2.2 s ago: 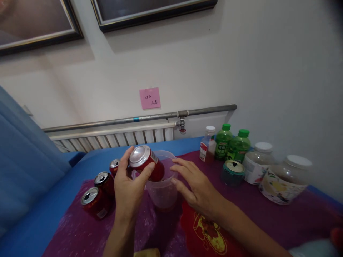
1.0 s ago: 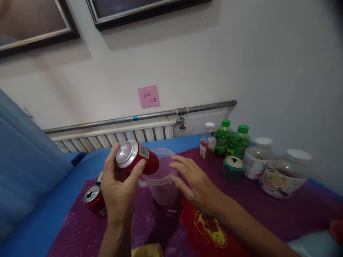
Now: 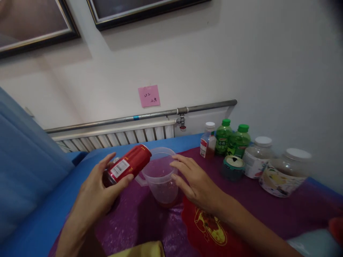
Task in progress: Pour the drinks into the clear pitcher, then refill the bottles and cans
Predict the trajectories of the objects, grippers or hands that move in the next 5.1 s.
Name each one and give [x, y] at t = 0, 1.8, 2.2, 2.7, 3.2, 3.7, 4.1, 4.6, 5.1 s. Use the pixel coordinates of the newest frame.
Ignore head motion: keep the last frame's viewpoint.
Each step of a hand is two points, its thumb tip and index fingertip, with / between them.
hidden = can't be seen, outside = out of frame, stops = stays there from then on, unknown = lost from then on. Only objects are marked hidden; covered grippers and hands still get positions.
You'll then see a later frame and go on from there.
red soda can: [128, 165] hidden [82, 223] stops
teal drink can: [233, 168] [231, 163] [225, 162] [224, 186] [166, 174] [141, 165] [144, 163] [148, 158] [142, 156]
right hand: [174, 174]/[168, 166] [227, 165]/[226, 155] [226, 165]/[219, 151] [227, 186]/[216, 152] [226, 187]/[229, 153] [213, 184]/[204, 159] [178, 173]/[171, 155] [173, 176]/[168, 164] [173, 176]/[168, 163]

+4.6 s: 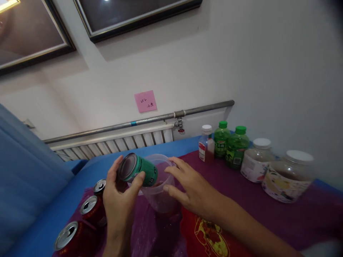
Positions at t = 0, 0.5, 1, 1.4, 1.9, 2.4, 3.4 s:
teal drink can: [138, 170] [131, 168] [130, 168] [130, 167] [131, 167] [132, 167] hidden
left hand: [140, 168]/[121, 156] [133, 167]/[111, 156] [131, 166]/[111, 156] [130, 166]/[110, 156] [131, 166]/[111, 156] [132, 166]/[113, 156] unknown

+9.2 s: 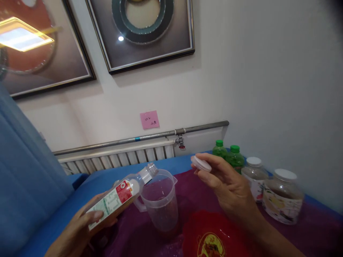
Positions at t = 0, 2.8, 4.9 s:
small clear bottle with red and white label: hidden outside [129, 192]
white cap of the small bottle: [201, 164] [118, 210] [124, 171]
clear bottle with yellow and white label: [282, 199] [282, 199] [300, 208]
right hand: [199, 170]/[195, 157] [176, 247]/[162, 199] [289, 196]/[292, 179]

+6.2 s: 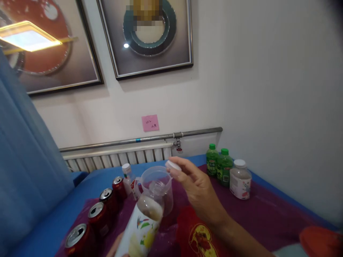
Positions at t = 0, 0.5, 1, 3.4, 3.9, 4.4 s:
clear bottle with yellow and white label: hidden [121, 194] [132, 170] hidden hidden [129, 199]
white cap of the yellow-label bottle: [174, 166] [186, 169] [182, 174] [167, 203] [170, 242] hidden
right hand: [171, 169]/[167, 161] [184, 169]/[181, 164] [180, 178]/[177, 167] [167, 210]/[162, 202] [168, 216]/[163, 185] outside

